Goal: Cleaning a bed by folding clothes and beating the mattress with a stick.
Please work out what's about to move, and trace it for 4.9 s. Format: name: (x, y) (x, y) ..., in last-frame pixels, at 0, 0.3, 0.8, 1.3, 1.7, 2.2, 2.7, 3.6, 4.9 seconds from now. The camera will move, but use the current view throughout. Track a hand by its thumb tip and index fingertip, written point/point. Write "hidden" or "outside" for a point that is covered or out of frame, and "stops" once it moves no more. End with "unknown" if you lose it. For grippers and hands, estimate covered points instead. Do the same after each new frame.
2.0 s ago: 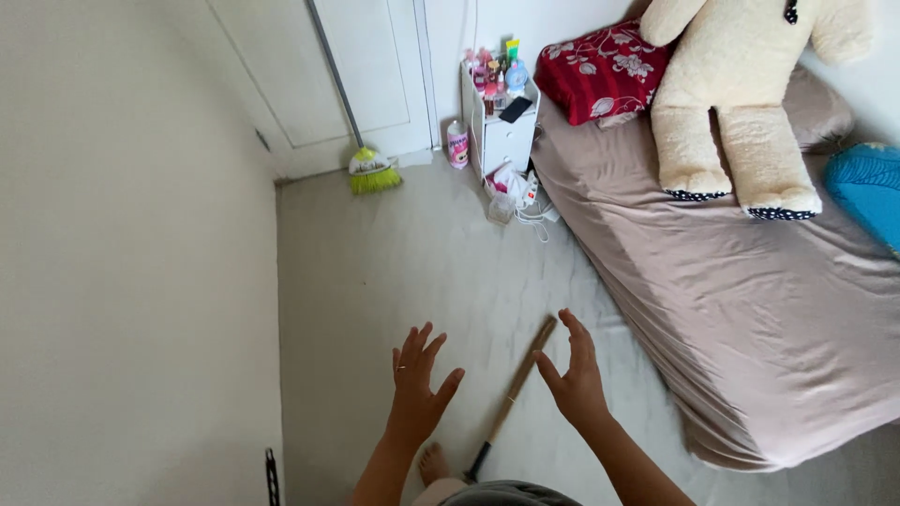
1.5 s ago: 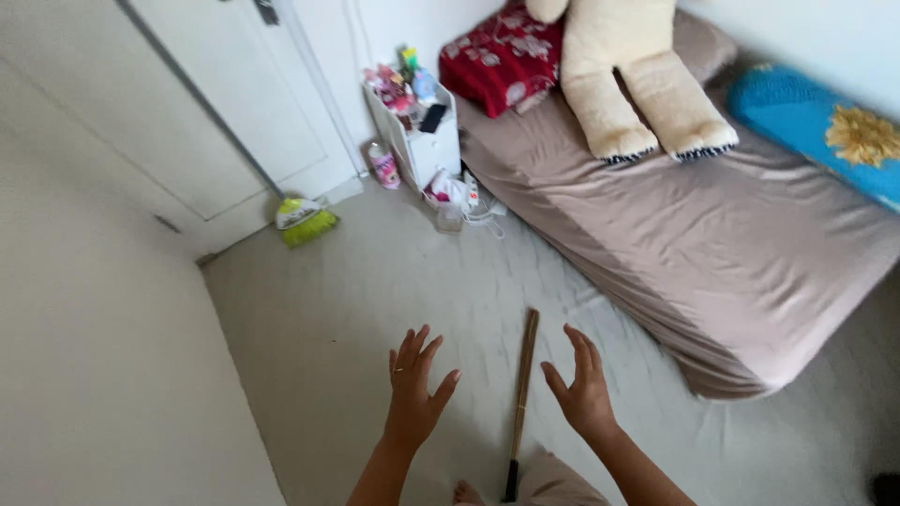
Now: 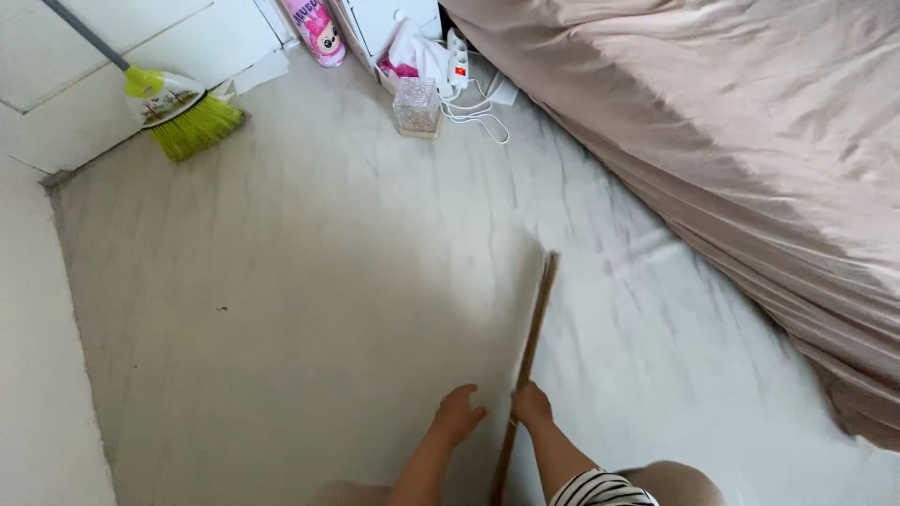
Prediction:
brown stick broom with black handle: (522, 387) (515, 307) (535, 97) (652, 121) (674, 138) (742, 211) outside (855, 185) outside
left hand: (487, 408)/(473, 384) (492, 413)/(471, 402) (629, 276)/(628, 267) (657, 245)/(662, 241) (629, 193)/(636, 192) (655, 184)/(662, 171) (717, 165)/(735, 142) (721, 221)/(719, 212) (697, 118)/(687, 111)
right hand: (512, 392)/(525, 391) (517, 307)/(524, 301) (623, 330)/(642, 281) (652, 277)/(679, 232) (665, 310)/(651, 296) (725, 308)/(744, 288) outside outside outside

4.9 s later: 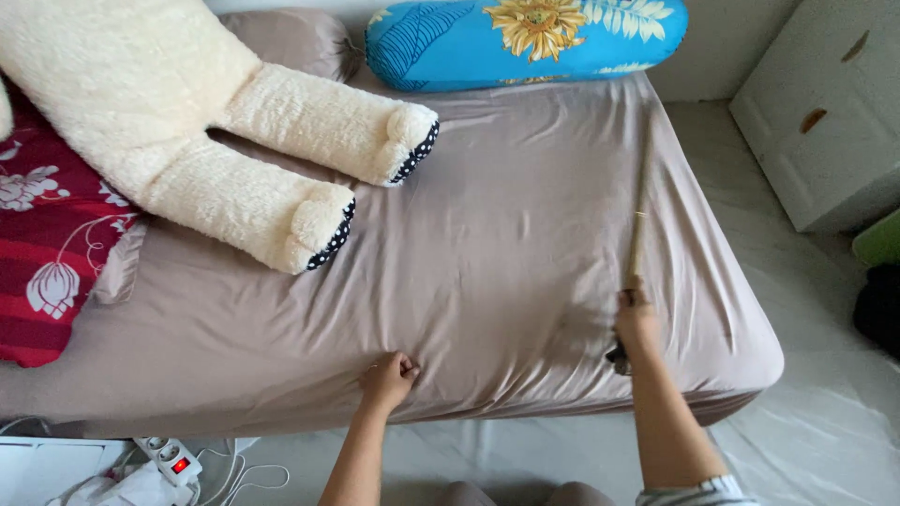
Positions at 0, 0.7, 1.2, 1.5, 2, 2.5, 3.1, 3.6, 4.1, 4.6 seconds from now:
brown stick broom with black handle: (640, 214) (628, 205) (612, 238) (772, 295) (504, 348) (370, 320) (399, 320) (520, 400) (559, 415) (627, 385)
left hand: (419, 373)/(408, 372) (424, 376)/(415, 374) (423, 376)/(418, 376) (420, 383)/(411, 376) (411, 401)/(412, 400) (382, 425)/(379, 398) (391, 445)/(392, 435) (317, 411)/(319, 405) (313, 380)/(315, 377) (457, 373)/(454, 351)
right hand: (622, 293)/(635, 276) (652, 274)/(647, 257) (660, 321)/(662, 309) (751, 368)/(757, 365) (614, 418)/(600, 383) (473, 354)/(456, 332) (509, 361)/(497, 339) (646, 467)/(633, 431) (705, 505)/(710, 495) outside/(709, 492)

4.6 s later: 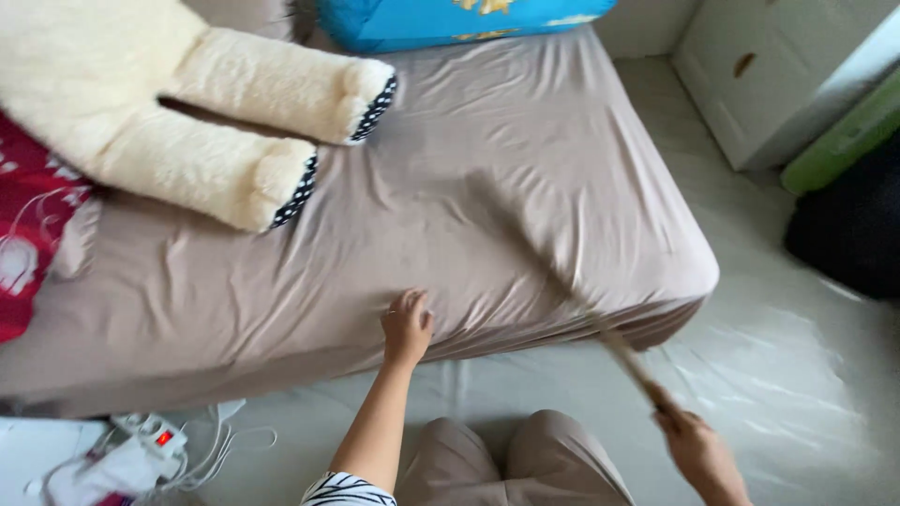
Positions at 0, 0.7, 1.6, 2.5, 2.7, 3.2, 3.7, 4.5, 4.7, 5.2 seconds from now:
brown stick broom with black handle: (584, 306) (714, 297) (753, 320) (559, 195) (518, 163) (488, 82) (457, 154) (485, 164) (590, 153) (597, 101)
left hand: (429, 314)/(424, 293) (445, 314)/(444, 308) (523, 288)/(523, 277) (530, 309)/(528, 285) (531, 308)/(530, 287) (525, 308)/(527, 289) (520, 309)/(527, 293) (484, 276)/(471, 235) (484, 275)/(471, 232) (487, 265)/(470, 233)
right hand: (657, 416)/(658, 386) (738, 411)/(752, 385) (773, 431)/(788, 404) (632, 269)/(627, 242) (565, 231)/(563, 208) (526, 193)/(533, 166) (504, 216)/(503, 204) (549, 219)/(538, 207) (612, 206)/(620, 227) (614, 194)/(617, 170)

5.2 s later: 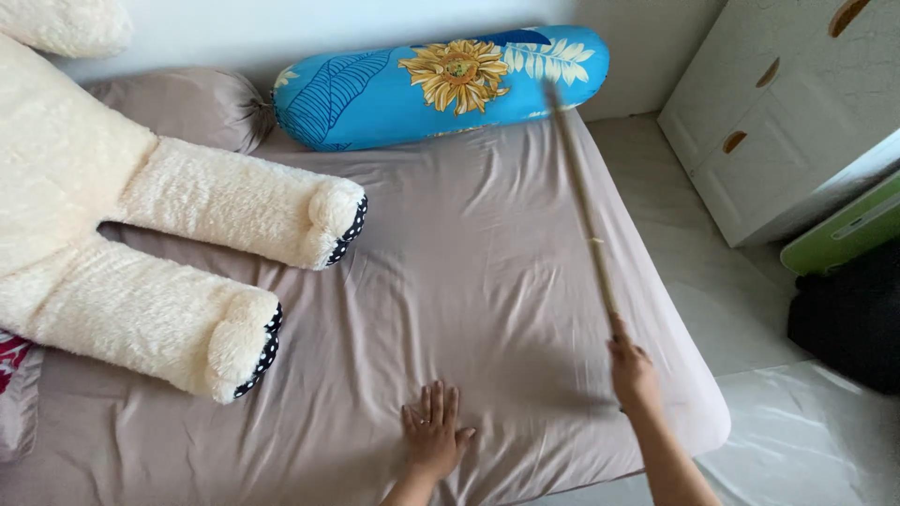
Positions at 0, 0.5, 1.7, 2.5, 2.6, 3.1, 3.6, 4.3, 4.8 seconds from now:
brown stick broom with black handle: (593, 236) (433, 166) (690, 298) (436, 380) (439, 438) (500, 377) (339, 492) outside outside
left hand: (470, 426)/(451, 385) (470, 437)/(451, 390) outside/(486, 475) outside/(390, 499) outside/(387, 505) outside outside outside outside
right hand: (613, 347)/(617, 318) (489, 238)/(496, 232) (680, 383)/(692, 358) (532, 442)/(517, 411) (553, 479)/(535, 453) (596, 469)/(584, 431) outside/(452, 495) outside/(325, 499) (337, 504)/(328, 487)

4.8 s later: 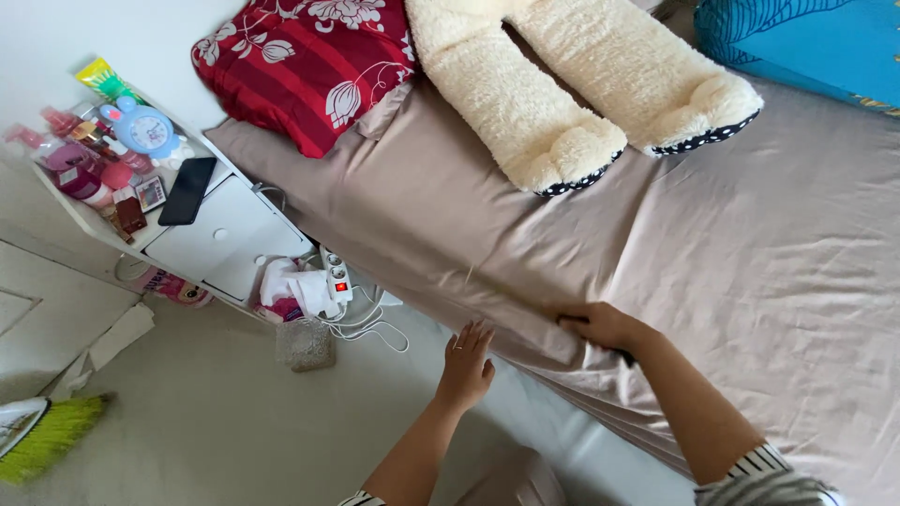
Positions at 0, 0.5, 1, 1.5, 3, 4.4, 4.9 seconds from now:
brown stick broom with black handle: (481, 278) (531, 238) (566, 310) outside (846, 472) outside outside
left hand: (487, 363)/(489, 332) (491, 363)/(494, 334) (507, 368)/(515, 357) (546, 349)/(561, 320) (539, 415)/(534, 386) outside outside
right hand: (566, 323)/(558, 311) (594, 316)/(591, 298) (649, 409)/(643, 383) outside outside/(762, 500) outside outside

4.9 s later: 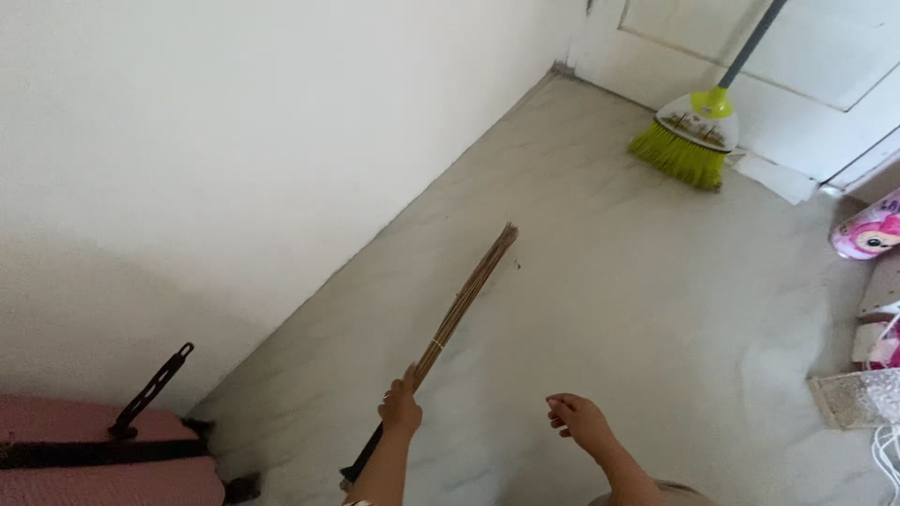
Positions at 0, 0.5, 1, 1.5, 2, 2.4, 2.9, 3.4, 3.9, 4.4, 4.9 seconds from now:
brown stick broom with black handle: (437, 343) (451, 360) (394, 331) (315, 290) (315, 290) (315, 290) hidden hidden hidden hidden hidden
left hand: (409, 405)/(407, 375) (417, 434)/(439, 406) (391, 392)/(377, 368) (483, 384)/(485, 364) (754, 417)/(761, 391) (874, 405)/(879, 383) outside outside outside outside outside
right hand: (553, 400)/(546, 401) (533, 398)/(526, 403) (538, 390)/(531, 393) (572, 361)/(568, 354) (794, 406)/(790, 391) outside outside outside outside outside outside

